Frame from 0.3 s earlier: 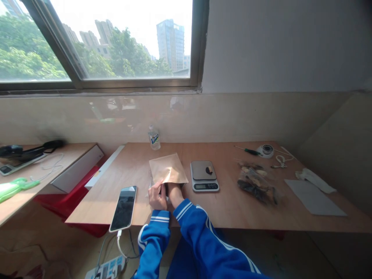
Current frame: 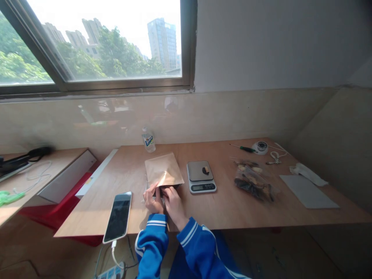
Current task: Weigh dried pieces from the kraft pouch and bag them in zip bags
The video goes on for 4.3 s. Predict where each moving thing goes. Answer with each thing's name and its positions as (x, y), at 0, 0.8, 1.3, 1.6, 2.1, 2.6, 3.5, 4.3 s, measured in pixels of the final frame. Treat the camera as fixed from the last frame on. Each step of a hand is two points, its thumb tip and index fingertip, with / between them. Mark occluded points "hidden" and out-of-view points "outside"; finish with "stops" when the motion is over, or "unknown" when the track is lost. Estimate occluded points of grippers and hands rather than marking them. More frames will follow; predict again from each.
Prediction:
right hand: (166, 194)/(160, 190) (194, 175)/(190, 171) (170, 197)/(163, 194) unknown

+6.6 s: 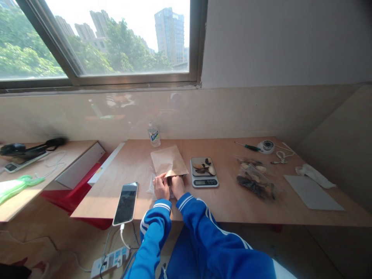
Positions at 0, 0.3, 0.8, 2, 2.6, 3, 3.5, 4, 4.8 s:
thin yellowish dried slice: hidden (177, 182) (198, 158) (201, 161) stops
dark round dried slice: hidden hidden hidden hidden hidden (196, 181) (208, 172) stops
right hand: (168, 178)/(167, 175) (180, 186)/(177, 186) (201, 158)/(199, 157) (164, 173)/(165, 173) (168, 180)/(165, 179) (193, 182)/(194, 178) (212, 173)/(207, 171) (215, 177)/(210, 172) (220, 186)/(213, 188)

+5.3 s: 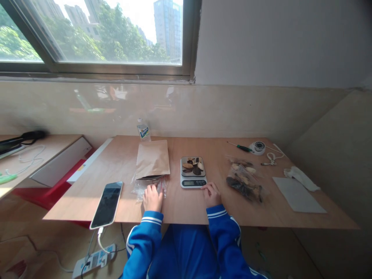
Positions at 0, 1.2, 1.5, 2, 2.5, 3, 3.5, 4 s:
pale round dried slice: (201, 166) (201, 166) (201, 166) (201, 166) (199, 164) (180, 175) (175, 187) (174, 187)
dark round dried slice: (196, 171) (196, 171) (196, 171) (196, 171) (200, 170) (187, 176) (185, 196) (185, 195)
clear zip bag with red seal: hidden (183, 192) (182, 202) (173, 190) stops
left hand: (159, 188)/(157, 185) (181, 201)/(180, 209) (179, 199)/(177, 212) (167, 190)/(166, 206) (176, 186)/(178, 198) (175, 187)/(180, 198) stops
right hand: (207, 188)/(201, 190) (179, 199)/(184, 203) (178, 202)/(183, 204) (205, 175)/(203, 169) (198, 170)/(200, 168) (185, 178)/(185, 171) (185, 171)/(183, 164) (188, 166)/(187, 159)

